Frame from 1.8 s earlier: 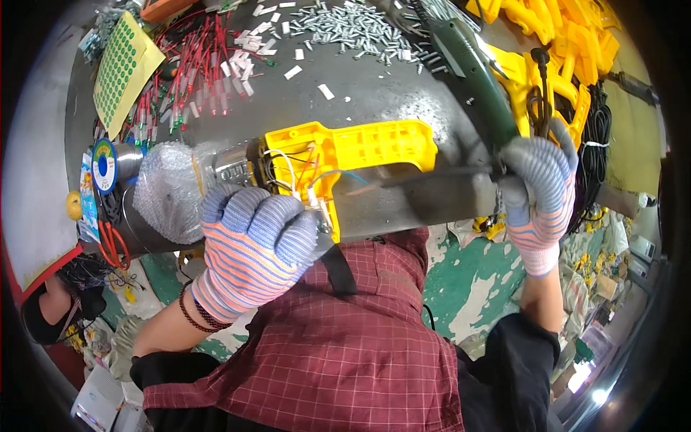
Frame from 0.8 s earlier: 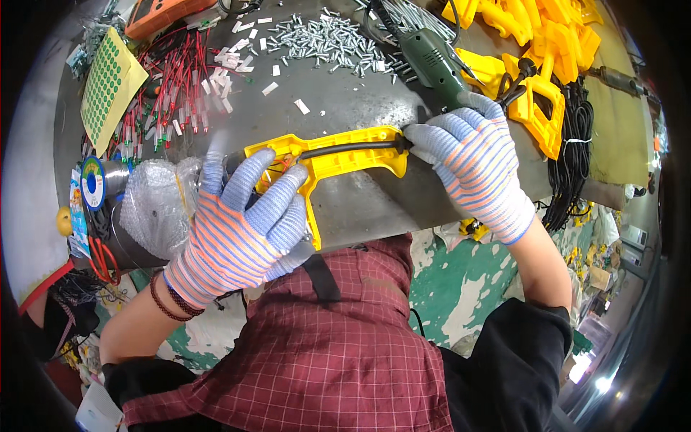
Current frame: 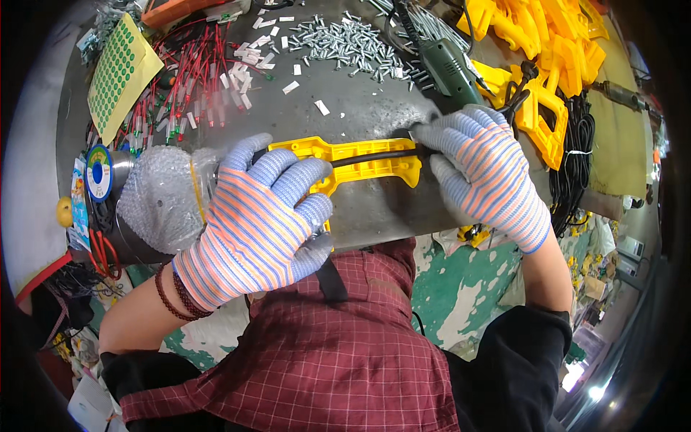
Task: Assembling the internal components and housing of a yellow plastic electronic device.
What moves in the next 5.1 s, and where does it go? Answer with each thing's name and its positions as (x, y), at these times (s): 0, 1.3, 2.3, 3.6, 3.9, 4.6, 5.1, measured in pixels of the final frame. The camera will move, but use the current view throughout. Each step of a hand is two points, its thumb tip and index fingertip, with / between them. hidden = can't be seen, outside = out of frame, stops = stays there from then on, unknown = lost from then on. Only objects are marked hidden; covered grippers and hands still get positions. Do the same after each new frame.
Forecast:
yellow heat gun body with bubble-wrapped nozzle: (292, 153) (294, 151) (349, 159) (348, 154) stops
yellow plastic housing cover: (540, 117) (540, 117) (544, 107) (580, 114) (482, 174) (494, 154) (509, 184)
bundled black power cord: (507, 106) (523, 110) (515, 119) stops
left hand: (318, 242)/(315, 202) (317, 245)/(330, 186) (318, 246)/(358, 163) (324, 243)/(360, 164) stops
right hand: (437, 159)/(422, 138) (419, 150)/(424, 132) (543, 107)/(545, 86) (580, 132)/(594, 128) (492, 152)/(494, 136) (502, 140)/(521, 118) (491, 159)/(475, 130)

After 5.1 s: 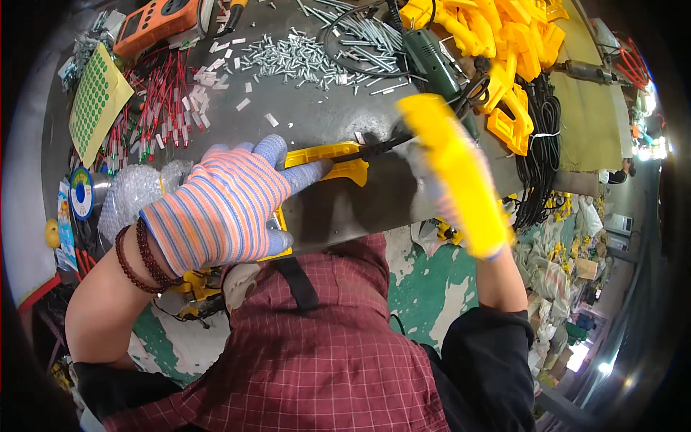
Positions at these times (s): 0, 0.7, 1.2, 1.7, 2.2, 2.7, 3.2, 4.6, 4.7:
yellow heat gun body with bubble-wrapped nozzle: (297, 159) (309, 156) (315, 156) (232, 187) (219, 193) (218, 186) (212, 175) stops
yellow plastic housing cover: (453, 167) (486, 146) (438, 170) (311, 199) (274, 188) (273, 182) (261, 166) (277, 169) (274, 169)
left hand: (281, 238)/(315, 165) (279, 229)/(318, 168) (285, 234)/(313, 176) (277, 253)/(273, 215) (264, 262)/(250, 243) (270, 266)/(269, 245) (284, 241)/(297, 218) (277, 234)/(279, 214) (276, 228)/(277, 206)
right hand: (435, 147)/(418, 122) (420, 128)/(416, 134) (366, 130)/(378, 136) (292, 186)/(313, 143) (323, 189)/(299, 145) (317, 189)/(295, 145) (299, 154)/(290, 129) (410, 79)/(408, 68) (413, 79)/(416, 65)

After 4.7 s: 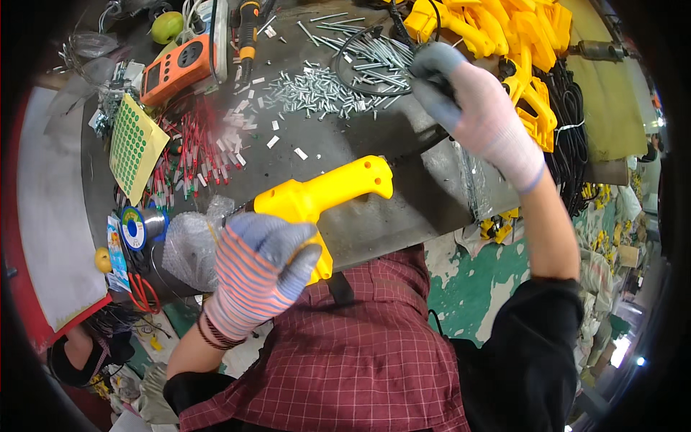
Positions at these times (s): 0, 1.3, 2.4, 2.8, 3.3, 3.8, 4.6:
yellow heat gun body with bubble-wrapped nozzle: (248, 211) (245, 230) stops
short silver screw: hidden hidden hidden hidden (254, 259) (309, 285) hidden
left hand: (310, 252)/(310, 234) (294, 163)/(306, 137) (328, 117)/(318, 104) (263, 133)/(258, 120) (250, 268)/(241, 256) (305, 292)/(297, 288) (321, 290)/(314, 282)
right hand: (425, 100)/(426, 84) (347, 228)/(349, 212) (375, 103)/(373, 95) (366, 117)/(356, 107) (356, 107)/(342, 96) (347, 281)/(342, 267) (272, 197)/(282, 184)

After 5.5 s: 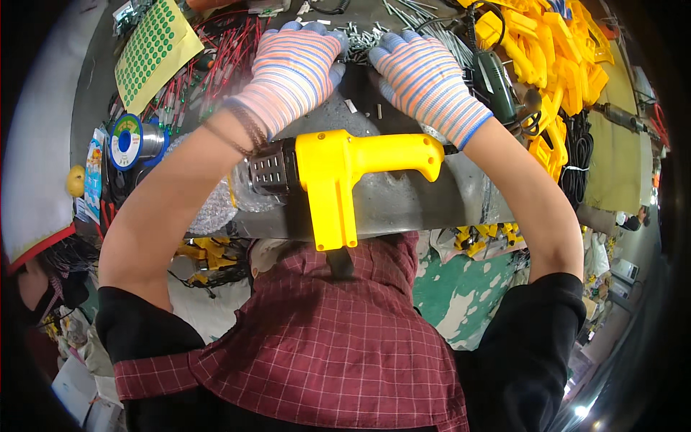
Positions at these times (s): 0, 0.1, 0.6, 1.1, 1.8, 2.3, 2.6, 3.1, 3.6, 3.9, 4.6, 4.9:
yellow plastic housing cover: (338, 165) (338, 165) (338, 165) (338, 165) (353, 159) (356, 162) (354, 165) (362, 165) (362, 161) (359, 159) (360, 161) (366, 157)
dark green electric screwdriver: (494, 86) (494, 86) (494, 86) (494, 86) (494, 86) (494, 86) (493, 97) (594, 86) (554, 138) (551, 153) (563, 180) (561, 180)
bundled black power cord: (523, 124) (523, 124) (523, 124) (523, 124) (483, 133) (464, 176) (473, 203) stops
left hand: (335, 65)/(333, 50) (336, 65)/(332, 51) (389, 123)/(399, 103) (416, 153)/(456, 135) (396, 177)/(398, 134) (388, 175)/(405, 129) (386, 177)/(401, 129) (394, 177)/(406, 130) (396, 175)/(408, 130) (398, 172)/(411, 131) stops
right hand: (382, 75)/(384, 61) (377, 69)/(381, 55) (456, 143)/(451, 131) (431, 176)/(440, 162) (478, 108)/(485, 68) (464, 169)/(481, 164) (498, 138)/(513, 103) (593, 73)/(572, 57) (527, 132)/(518, 106) (544, 139)/(552, 109) (555, 147)/(540, 106) (521, 151)/(527, 115)

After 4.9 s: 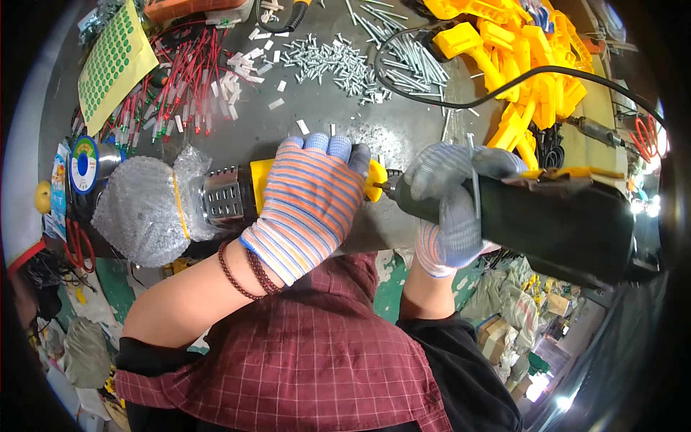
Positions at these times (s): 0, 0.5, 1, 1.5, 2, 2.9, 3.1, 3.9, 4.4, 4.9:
yellow heat gun body with bubble-wrapped nozzle: (242, 194) (228, 217) (228, 217) (228, 217) (225, 218) (226, 215) (229, 215) (231, 245) (240, 234) (242, 230)
yellow plastic housing cover: (313, 184) (294, 210) (294, 210) (294, 210) (302, 170) (303, 173) (306, 171) (306, 209) (289, 215) (287, 214)
dark green electric screwdriver: (520, 216) (596, 179) (547, 207) (504, 312) (426, 383) outside (319, 403) (513, 339) (452, 202) (438, 203)
left hand: (349, 192)/(359, 150) (373, 181)/(378, 150) (430, 103)/(443, 78) (263, 271)/(270, 245) (264, 207)/(297, 200) (264, 192)/(265, 135) (271, 194)/(271, 136) (265, 230)/(258, 170) (252, 244)/(249, 182) (247, 245)/(249, 182)
right hand: (478, 181)/(489, 140) (577, 207)/(551, 98) (565, 201)/(545, 140) (525, 336)/(562, 159) (387, 369)/(474, 278) outside (277, 351)/(298, 320) (521, 397)/(578, 191) (520, 191)/(497, 157) (492, 181)/(478, 164)

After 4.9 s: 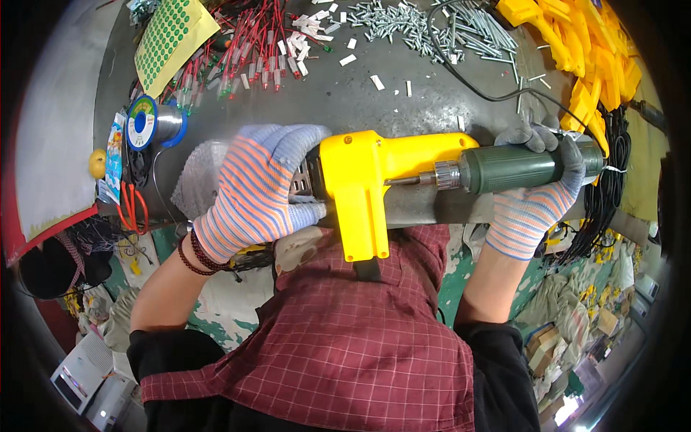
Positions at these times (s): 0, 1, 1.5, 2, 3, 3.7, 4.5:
yellow heat gun body with bubble-wrapped nozzle: (311, 176) (314, 174) (296, 174) (302, 181) (336, 191) (354, 183) (376, 156)
yellow plastic housing cover: (362, 171) (363, 167) (354, 175) (358, 182) (387, 186) (401, 180) (415, 160)
dark green electric screwdriver: (520, 167) (522, 176) (533, 143) (518, 136) (518, 123) (497, 92) (489, 72)
left hand: (316, 204)/(321, 134) (319, 194)/(326, 128) (312, 211)/(296, 137) (313, 215)/(297, 140) (314, 215)/(305, 142) (327, 217)/(307, 140) (329, 194)/(311, 135)
right hand: (573, 145)/(557, 127) (571, 163)/(560, 138) (599, 129)/(563, 86) (580, 113)/(556, 90) (560, 93)/(552, 98) (593, 50)/outside (322, 90)/(307, 3)

